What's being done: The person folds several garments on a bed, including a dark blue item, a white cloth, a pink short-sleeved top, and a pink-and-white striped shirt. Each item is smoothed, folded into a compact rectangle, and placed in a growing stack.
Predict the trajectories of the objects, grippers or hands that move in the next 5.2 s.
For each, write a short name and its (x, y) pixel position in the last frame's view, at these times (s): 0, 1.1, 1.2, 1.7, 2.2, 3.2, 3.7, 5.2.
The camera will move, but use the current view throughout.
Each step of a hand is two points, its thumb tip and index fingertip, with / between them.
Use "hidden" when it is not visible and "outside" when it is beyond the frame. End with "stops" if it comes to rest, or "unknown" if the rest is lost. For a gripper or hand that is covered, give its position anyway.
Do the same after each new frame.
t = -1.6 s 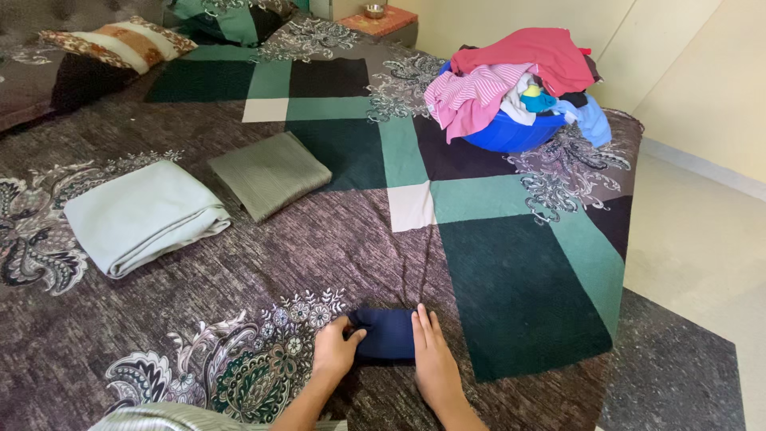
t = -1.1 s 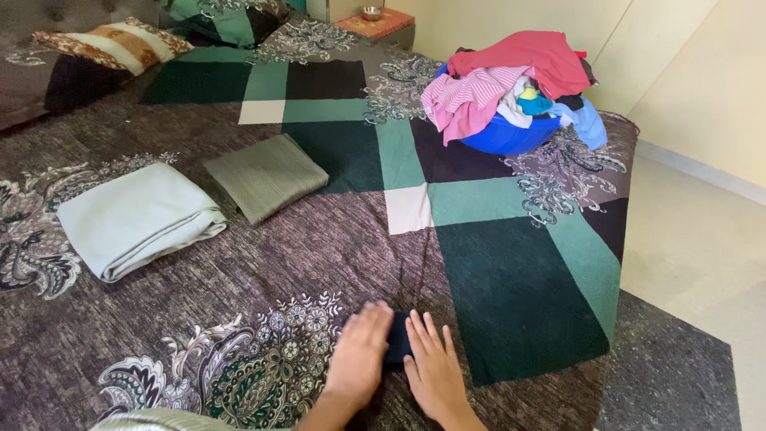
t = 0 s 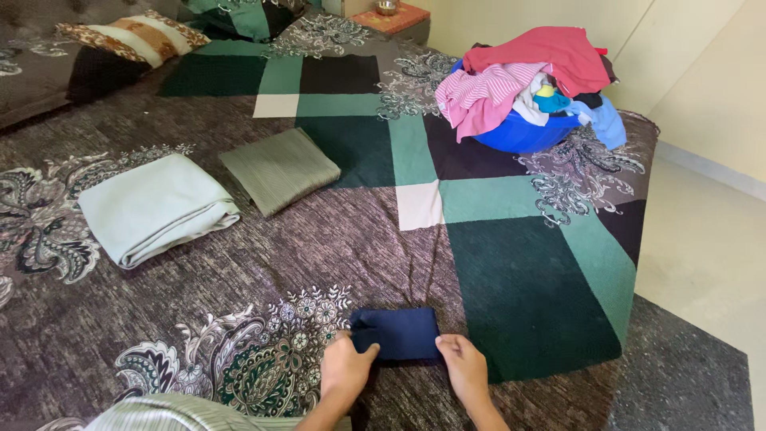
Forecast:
dark blue folded cloth: (396, 334) (334, 263) (324, 260) (214, 265) (99, 329) (78, 331) (80, 348) (80, 348)
left hand: (375, 346)/(346, 336) (308, 277)/(311, 282) (298, 274)/(308, 275) (191, 282)/(196, 280) (74, 352)/(79, 352) (66, 363)/(16, 359) (72, 371)/(18, 366) (402, 290)/(395, 242)
right hand: (440, 341)/(443, 342) (376, 262)/(374, 261) (367, 257)/(364, 257) (264, 259)/(265, 254) (162, 313)/(170, 305) (195, 303)/(198, 295) (262, 312)/(263, 300) (457, 287)/(474, 249)

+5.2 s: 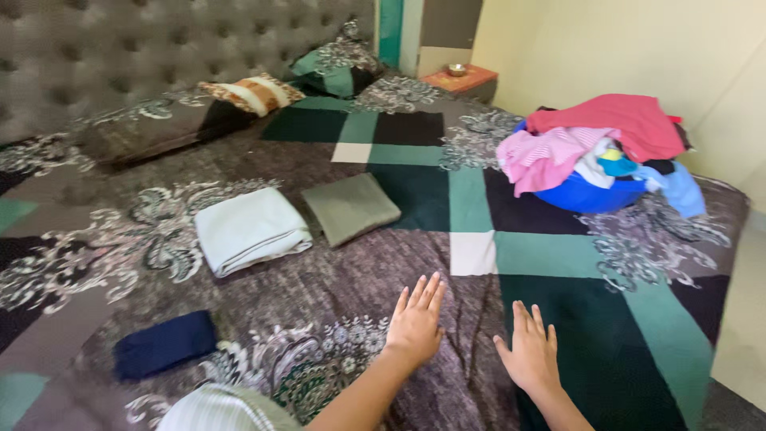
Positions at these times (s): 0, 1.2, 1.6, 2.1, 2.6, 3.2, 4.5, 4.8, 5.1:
thin white cloth: (592, 165) (592, 165) (592, 165) (589, 181) (582, 172) (584, 180) (548, 256) (527, 274) (486, 311)
left hand: (441, 331)/(439, 283) (534, 241)/(542, 197) (526, 236)/(532, 196) (507, 244)/(511, 210) (524, 254)/(520, 223) (538, 238)/(531, 207) (573, 228)/(576, 218) (555, 257)/(559, 248) (507, 300)/(513, 289)
right hand: (497, 338)/(519, 302) (574, 238)/(596, 207) (578, 217)/(583, 197) (571, 218)/(593, 203) (577, 199)/(576, 194) (577, 218)/(580, 215) (579, 279)/(570, 279) (566, 305)/(554, 300) (562, 314)/(553, 302)

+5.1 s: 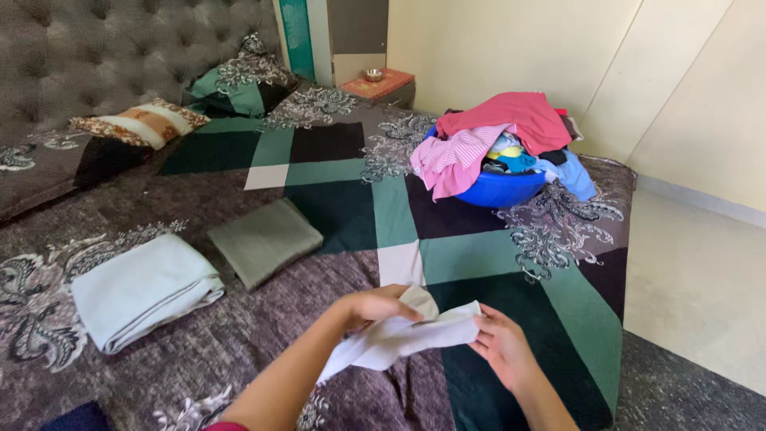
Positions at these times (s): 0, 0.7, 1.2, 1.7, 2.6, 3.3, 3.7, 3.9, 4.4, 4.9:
thin white cloth: (401, 336) (364, 377) (362, 370) (381, 351) (391, 402) (392, 371) (393, 372) (392, 372) (390, 366) (382, 373)
left hand: (418, 322)/(427, 305) (335, 418)/(334, 379) (331, 427)/(328, 414) (287, 360)/(291, 358) (295, 390)/(302, 345) (338, 425)/(344, 417) outside outside outside (386, 427)/(381, 410)
right hand: (479, 318)/(472, 306) (466, 408)/(475, 375) (434, 386)/(446, 360) (488, 342)/(487, 334) (495, 345)/(496, 322) outside/(448, 425) outside (445, 430)/(446, 424) outside/(445, 425) (448, 396)/(451, 389)

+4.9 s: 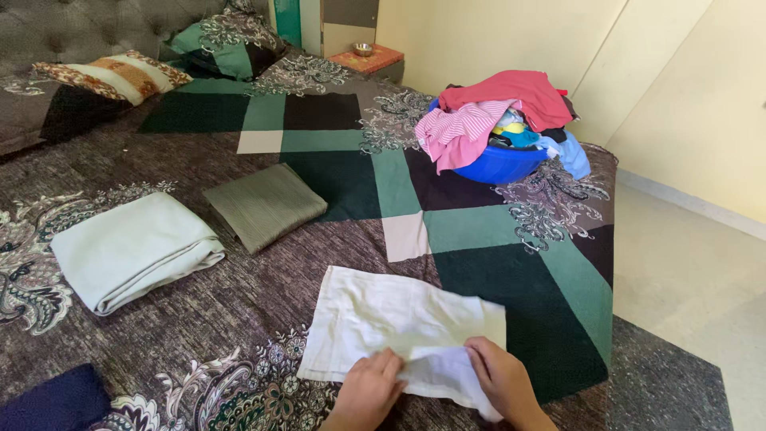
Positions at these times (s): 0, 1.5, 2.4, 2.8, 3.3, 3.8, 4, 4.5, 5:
thin white cloth: (405, 332) (431, 258) (399, 351) (400, 345) (395, 342) (391, 332) (393, 329) (395, 329) (387, 322)
left hand: (405, 384)/(399, 368) (318, 249)/(328, 246) (294, 360)/(288, 371) (295, 333)/(295, 342) (287, 313)/(292, 319) (286, 295)/(290, 301) (291, 289)/(287, 289) (296, 289)/(281, 291) (289, 330)/(283, 336)
right hand: (468, 353)/(468, 348) (567, 312)/(542, 299) (522, 358)/(515, 356) (503, 328)/(500, 312) (486, 314)/(485, 297) (473, 277)/(471, 269) (475, 273)/(474, 265) (484, 280)/(495, 270) (505, 329)/(503, 332)

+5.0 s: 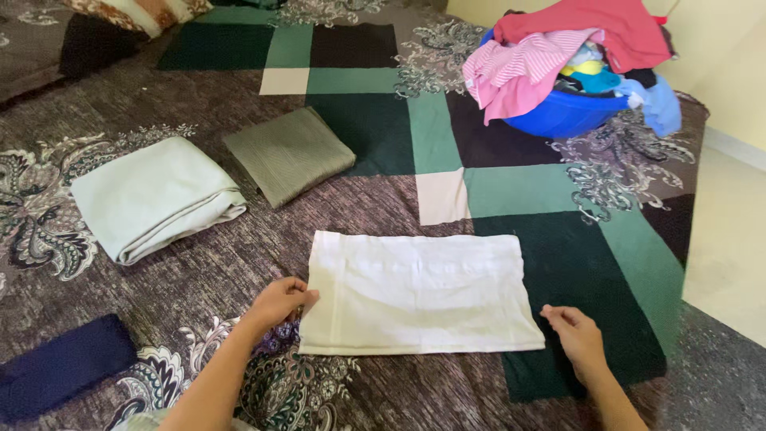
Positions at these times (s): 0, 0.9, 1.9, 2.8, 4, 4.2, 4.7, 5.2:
thin white cloth: (419, 293) (418, 292) (421, 304) (428, 313) (424, 319) (425, 319) (426, 315) (429, 312)
left hand: (316, 294)/(310, 299) (303, 341)/(291, 341) (308, 352)/(306, 350) (407, 322)/(410, 286) (417, 308)/(415, 280) (394, 288)/(379, 258) (332, 304)/(304, 273) (338, 334)/(297, 317)
right hand: (549, 311)/(545, 312) (537, 339)/(541, 343) (540, 356)/(543, 352) (409, 334)/(412, 298) (423, 305)/(430, 289) (445, 297)/(466, 266) (517, 317)/(549, 293) (537, 347)/(571, 325)

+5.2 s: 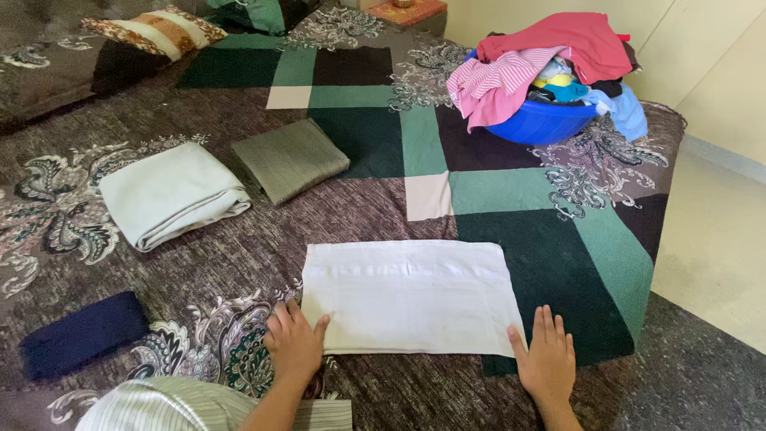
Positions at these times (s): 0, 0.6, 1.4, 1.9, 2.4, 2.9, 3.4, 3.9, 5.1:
thin white cloth: (409, 298) (407, 293) (441, 294) (441, 295) (456, 294) (460, 298) stops
left hand: (325, 318)/(288, 303) (329, 306)/(319, 304) (411, 340)/(407, 312) (404, 351)/(381, 302) (413, 350)/(422, 325) (413, 352)/(412, 347) (416, 356)/(412, 351) stops
right hand: (511, 330)/(543, 311) (490, 320)/(498, 306) (435, 306)/(439, 290) (415, 294)/(418, 254) (488, 305)/(497, 258) (497, 280)/(496, 264) (494, 279)/(498, 241) (502, 321)/(533, 293) (518, 294)/(525, 295)

